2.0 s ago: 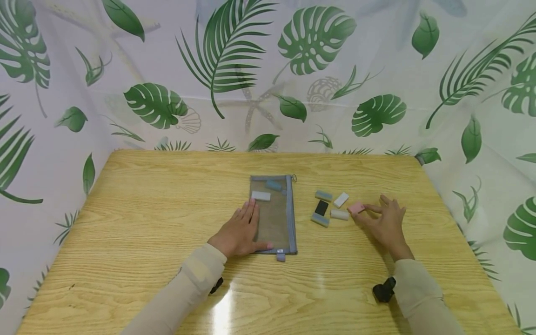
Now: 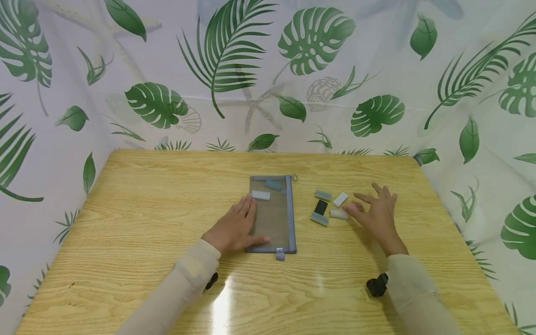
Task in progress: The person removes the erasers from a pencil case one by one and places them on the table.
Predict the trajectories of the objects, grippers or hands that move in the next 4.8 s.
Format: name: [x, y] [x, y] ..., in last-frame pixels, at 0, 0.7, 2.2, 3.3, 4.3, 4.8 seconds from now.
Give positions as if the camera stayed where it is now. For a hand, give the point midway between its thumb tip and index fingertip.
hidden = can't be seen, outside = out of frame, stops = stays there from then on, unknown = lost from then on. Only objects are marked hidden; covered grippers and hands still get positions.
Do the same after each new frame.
right hand: [351, 199] [306, 198] [295, 199] [291, 195] [294, 194] [295, 196]

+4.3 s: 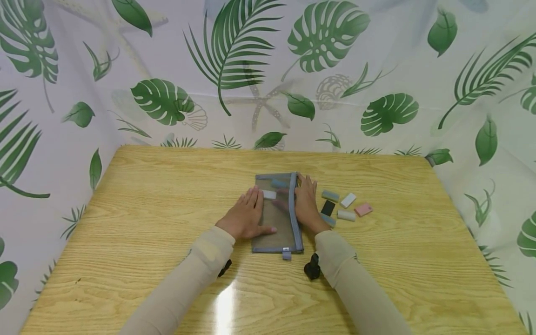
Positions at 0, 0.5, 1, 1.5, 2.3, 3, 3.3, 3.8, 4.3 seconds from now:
long white eraser: [268, 195] [269, 195] [269, 195] [274, 195] [289, 198] [310, 201] [322, 204] [341, 212] [349, 223]
right hand: [301, 193] [302, 196] [303, 197] [304, 198] [306, 197] [324, 200] [335, 203] [352, 211] [361, 222]

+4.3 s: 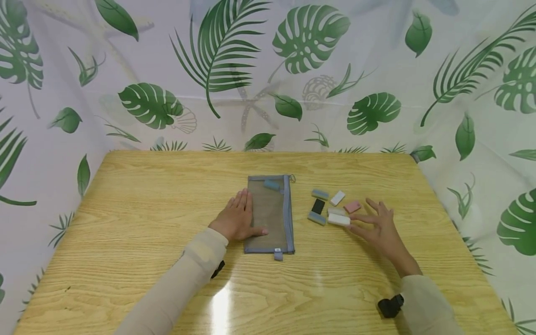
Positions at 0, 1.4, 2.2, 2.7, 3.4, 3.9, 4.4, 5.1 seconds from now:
right hand: [351, 219] [353, 222] [320, 197] [297, 191] [290, 187] [287, 186] [288, 186] [295, 188]

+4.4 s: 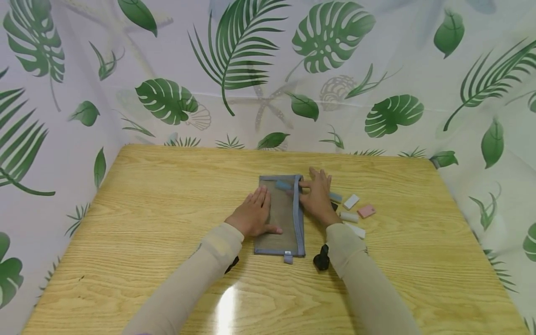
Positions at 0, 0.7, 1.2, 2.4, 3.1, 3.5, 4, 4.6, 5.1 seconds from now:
light blue eraser: [284, 186] [294, 189] [305, 194] [364, 207] [376, 226] stops
right hand: [300, 187] [308, 189] [317, 193] [372, 206] [383, 225] [383, 226] [385, 220] [353, 183] [324, 175]

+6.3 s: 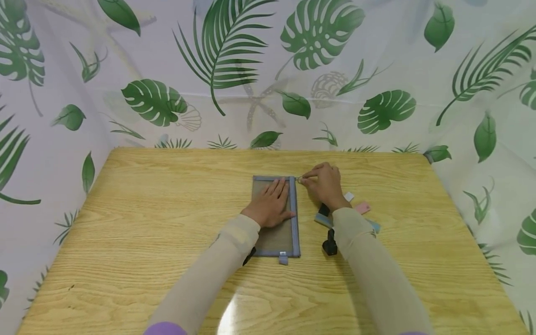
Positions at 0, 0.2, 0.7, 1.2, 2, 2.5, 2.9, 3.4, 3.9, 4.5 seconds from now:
right hand: [307, 178] [307, 179] [307, 181] [305, 184] [305, 187] stops

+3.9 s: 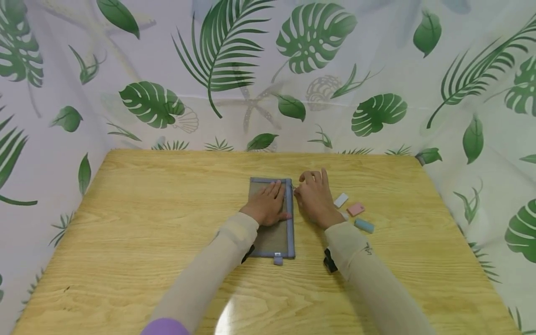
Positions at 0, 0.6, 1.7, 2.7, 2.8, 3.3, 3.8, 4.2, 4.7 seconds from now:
right hand: [301, 190] [302, 191] [303, 196] [305, 201] [305, 202] [305, 204] stops

